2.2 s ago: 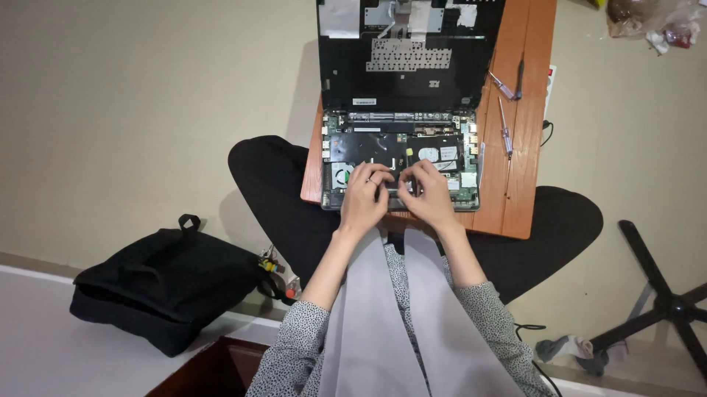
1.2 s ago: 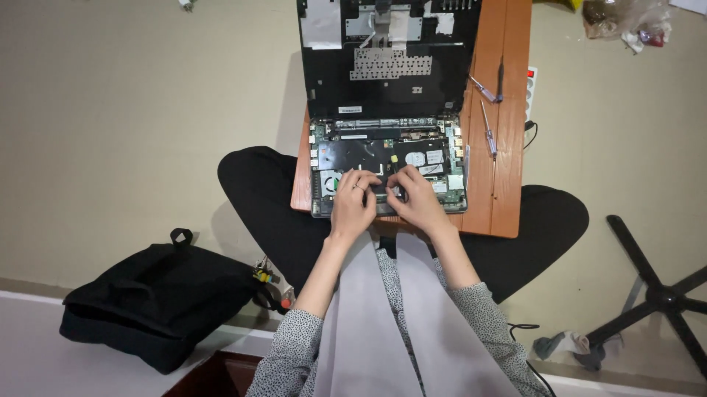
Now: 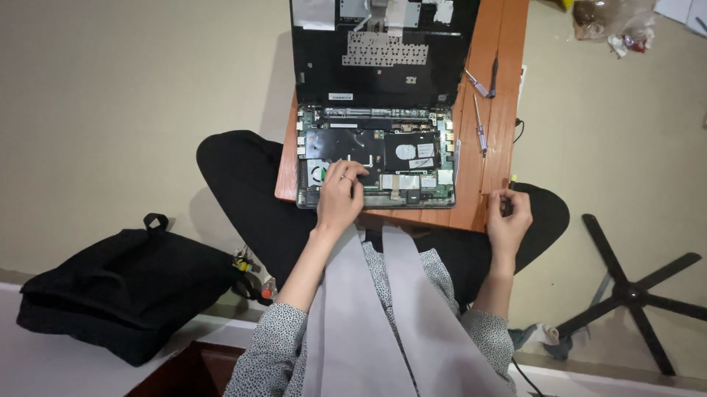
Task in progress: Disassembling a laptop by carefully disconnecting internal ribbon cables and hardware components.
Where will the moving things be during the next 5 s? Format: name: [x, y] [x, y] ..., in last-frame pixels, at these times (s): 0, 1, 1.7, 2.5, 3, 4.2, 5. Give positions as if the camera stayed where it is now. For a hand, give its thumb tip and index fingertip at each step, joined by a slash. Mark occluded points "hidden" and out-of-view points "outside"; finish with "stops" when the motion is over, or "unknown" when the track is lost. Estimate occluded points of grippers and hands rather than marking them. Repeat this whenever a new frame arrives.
black screwdriver with yellow cap: [509, 192] [506, 191] [437, 154] [377, 152] [375, 156] [368, 161] [364, 165]
left hand: [355, 181]/[366, 176] [354, 180]/[367, 177] [333, 178]/[348, 155] [331, 177]/[331, 160] [328, 160]/[311, 151] [335, 161]/[333, 154] [356, 174]/[361, 167]
right hand: [494, 195]/[496, 196] [489, 193]/[490, 192] [418, 159]/[428, 148] [371, 157]/[373, 152] [365, 161]/[366, 157] [361, 165]/[358, 165] [364, 163]/[355, 166]

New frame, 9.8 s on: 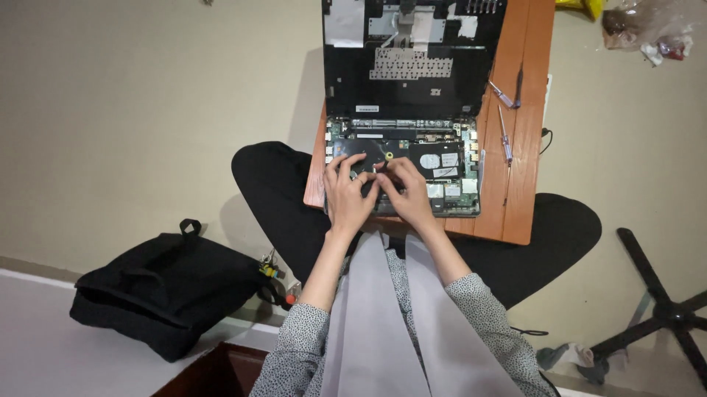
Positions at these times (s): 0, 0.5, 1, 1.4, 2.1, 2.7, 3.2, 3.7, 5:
right hand: [377, 177]/[377, 171] [383, 173]/[381, 172] [380, 176]/[381, 172] [381, 177]/[385, 164] [425, 274]/[429, 273] [515, 239]/[505, 240] outside outside unknown

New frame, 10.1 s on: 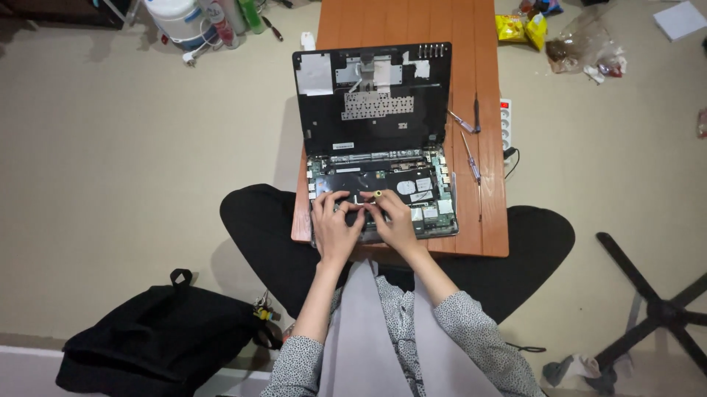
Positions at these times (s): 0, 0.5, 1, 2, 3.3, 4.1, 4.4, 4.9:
black screwdriver with yellow cap: [373, 197] [373, 195] [376, 200] [380, 194] [357, 200] [367, 200] [404, 193] [507, 211]
left hand: [362, 213]/[357, 211] [362, 211]/[358, 211] [362, 212]/[359, 209] [355, 214]/[358, 209] [344, 214]/[351, 208] stops
right hand: [365, 204]/[364, 200] [368, 206]/[375, 190] [368, 203]/[369, 199] [372, 203]/[375, 194] [362, 208]/[362, 201] [365, 207]/[367, 200] [388, 193]/[389, 194] [488, 208]/[491, 210]

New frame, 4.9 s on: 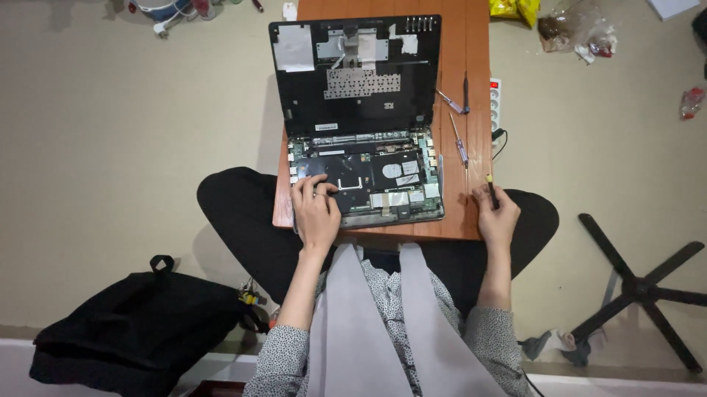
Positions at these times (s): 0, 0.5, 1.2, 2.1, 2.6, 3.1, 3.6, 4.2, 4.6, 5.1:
black screwdriver with yellow cap: [493, 192] [482, 193] [464, 200] [482, 193] [455, 172] [411, 182] [415, 181] [420, 180] stops
left hand: [328, 199]/[334, 195] [327, 200]/[334, 196] [329, 200]/[335, 197] [327, 200]/[334, 197] [322, 197]/[327, 184] [321, 192]/[296, 171] [318, 193]/[293, 172] [318, 196]/[293, 175] [321, 200]/[296, 177] [321, 199]/[300, 180]
right hand: [474, 189]/[476, 191] [466, 191]/[469, 193] [450, 197]/[456, 194] [469, 192]/[471, 193] [450, 173]/[440, 165] [403, 172]/[397, 163] [406, 172]/[397, 162] [410, 169]/[400, 159] stops

